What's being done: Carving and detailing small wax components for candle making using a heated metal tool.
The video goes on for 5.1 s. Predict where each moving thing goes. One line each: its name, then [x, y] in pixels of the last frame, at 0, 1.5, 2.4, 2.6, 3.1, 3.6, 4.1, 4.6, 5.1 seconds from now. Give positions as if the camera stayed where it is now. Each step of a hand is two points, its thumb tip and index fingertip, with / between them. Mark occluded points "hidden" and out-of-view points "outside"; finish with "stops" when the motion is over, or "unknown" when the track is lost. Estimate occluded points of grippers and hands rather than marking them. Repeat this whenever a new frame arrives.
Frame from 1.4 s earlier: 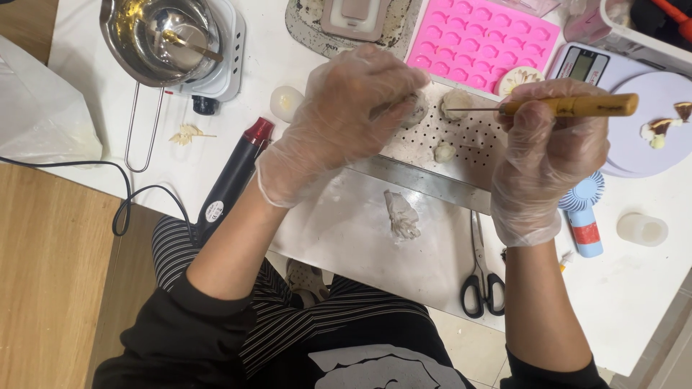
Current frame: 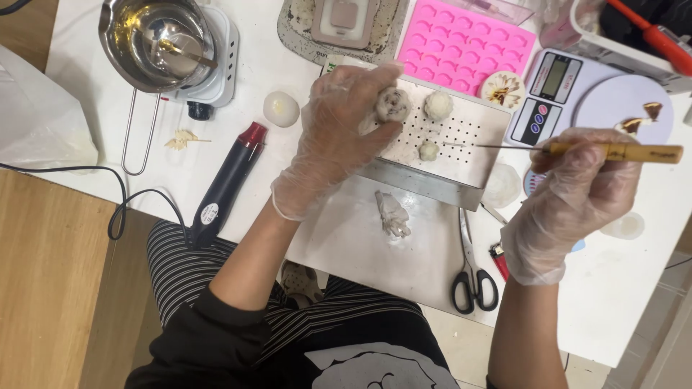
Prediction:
round white wax piece with dark specks: [393, 105] hidden hidden hidden hidden hidden hidden hidden outside

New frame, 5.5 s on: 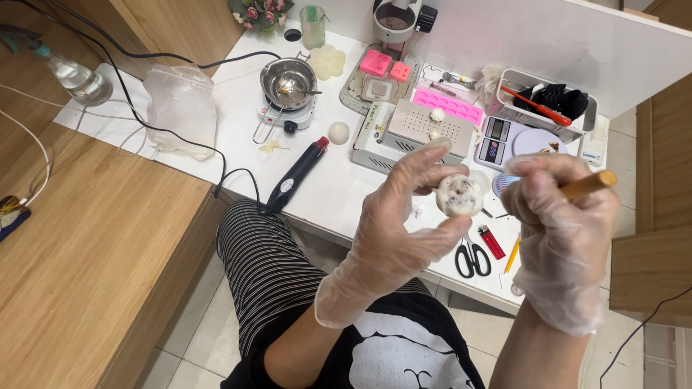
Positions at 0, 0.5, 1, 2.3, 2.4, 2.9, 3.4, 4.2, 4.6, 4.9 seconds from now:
wooden-handled metal awl: [578, 187] [540, 189] [538, 183] [522, 181] [521, 184] [521, 186] [583, 165] [496, 247] [555, 247] [573, 247]
round white wax piece with dark specks: [460, 197] [468, 212] [467, 211] [464, 219] [465, 221] [465, 224] [424, 181] [416, 159] [421, 148] [423, 131]
left hand: [464, 225]/[445, 147] [471, 241]/[456, 156] [470, 241]/[455, 155] [461, 243]/[463, 163] [462, 245]/[464, 163] [460, 247]/[464, 167] [405, 184]/[436, 154] [401, 161]/[419, 144] [430, 155]/[414, 132] [419, 139]/[419, 119]
right hand: [537, 178]/[524, 171] [486, 200]/[485, 189] [484, 194]/[483, 186] [480, 191]/[471, 180] [478, 196]/[473, 192] [476, 199]/[472, 192] [558, 149]/[530, 147] [478, 222]/[497, 194] [543, 213]/[545, 193] [556, 217]/[561, 207]

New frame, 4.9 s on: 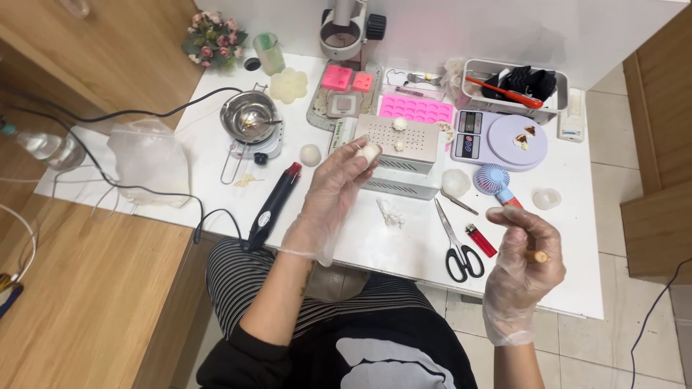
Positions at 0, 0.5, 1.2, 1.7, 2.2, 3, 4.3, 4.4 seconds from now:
wooden-handled metal awl: [533, 256] [553, 171] [531, 116] [578, 205] [520, 272] [523, 264] stops
round white wax piece with dark specks: [369, 153] [373, 129] [369, 129] [366, 135] stops
crumpled white tissue: [390, 214] [390, 214] [390, 214] [390, 214] [390, 214] [390, 214] [381, 257] [389, 259]
left hand: [363, 164]/[366, 139] [374, 151]/[378, 111] [365, 153]/[364, 113] [329, 230]/[317, 213] [316, 251]/[311, 238] [326, 254]/[327, 246] [376, 252]/[378, 259] [382, 251]/[384, 261]
right hand: [510, 227]/[516, 215] [509, 225]/[510, 218] [503, 202]/[503, 200] [567, 232]/[548, 246] [502, 284]/[515, 268] [543, 273]/[539, 277] [382, 246]/[379, 251] [388, 250]/[383, 247]

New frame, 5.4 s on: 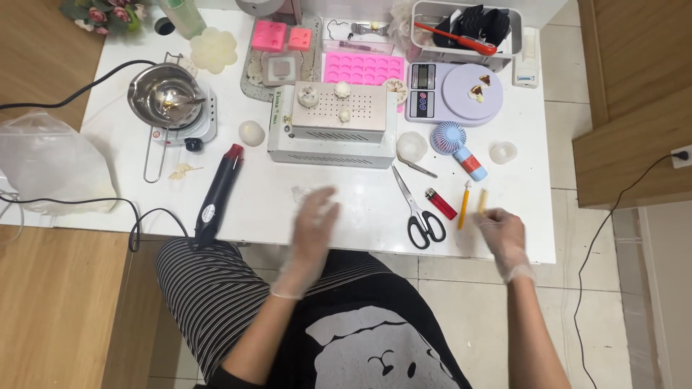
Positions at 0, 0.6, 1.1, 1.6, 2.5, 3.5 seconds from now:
wooden-handled metal awl: [481, 203] [279, 216] [259, 221] [274, 225] [262, 237] [279, 247]
crumpled white tissue: [299, 196] [299, 196] [299, 196] [299, 196] [315, 186] [325, 183]
red lighter: [441, 203] [441, 203] [442, 195] [403, 203] [329, 200] [343, 190]
left hand: [337, 199]/[335, 186] [291, 225]/[296, 212] [256, 231]/[276, 221] [278, 224]/[285, 203] [269, 235]/[291, 228] [292, 242]/[292, 222]
right hand: [472, 218]/[476, 218] [450, 210]/[451, 187] [455, 205]/[453, 188] [393, 218]/[390, 212] [320, 190]/[321, 208] [319, 184]/[324, 187]

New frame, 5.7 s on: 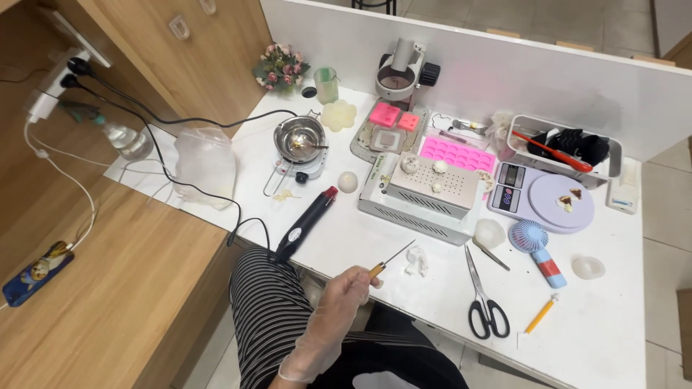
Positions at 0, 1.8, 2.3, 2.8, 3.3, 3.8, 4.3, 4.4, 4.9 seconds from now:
wooden-handled metal awl: [382, 266] [389, 265] [349, 241] [342, 232] [369, 235] [240, 275] [145, 311] [126, 314] [85, 316]
red lighter: hidden hidden [451, 271] [421, 252] [419, 253] [312, 266] [216, 277] [204, 276] [157, 272]
left hand: [368, 277]/[383, 290] [376, 274]/[392, 284] [337, 248]/[348, 241] [332, 238]/[338, 230] [353, 236]/[364, 232] [234, 286]/[238, 274] [142, 319]/[138, 309] [121, 321]/[118, 311] [84, 325]/[74, 316]

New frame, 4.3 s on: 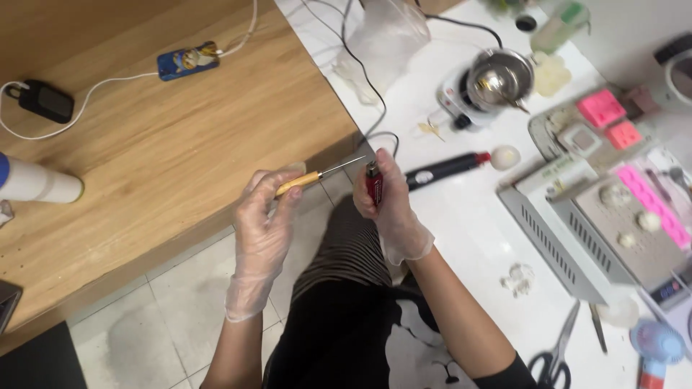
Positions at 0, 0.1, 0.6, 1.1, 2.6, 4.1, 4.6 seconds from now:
wooden-handled metal awl: [309, 178] [293, 170] [250, 140] [250, 138] [253, 72] [254, 70] [254, 67]
red lighter: [374, 185] [363, 175] [313, 132] [310, 132] [312, 85] [316, 85] [322, 86]
left hand: [304, 185]/[304, 172] [287, 174]/[287, 161] [246, 148]/[242, 133] [242, 148]/[239, 134] [251, 83]/[245, 64] [248, 80]/[247, 63] [247, 76]/[246, 58]
right hand: [384, 146]/[370, 194] [369, 139]/[359, 183] [308, 104]/[312, 135] [300, 103]/[310, 138] [300, 48]/[317, 86] [316, 55]/[324, 97] [313, 54]/[322, 89]

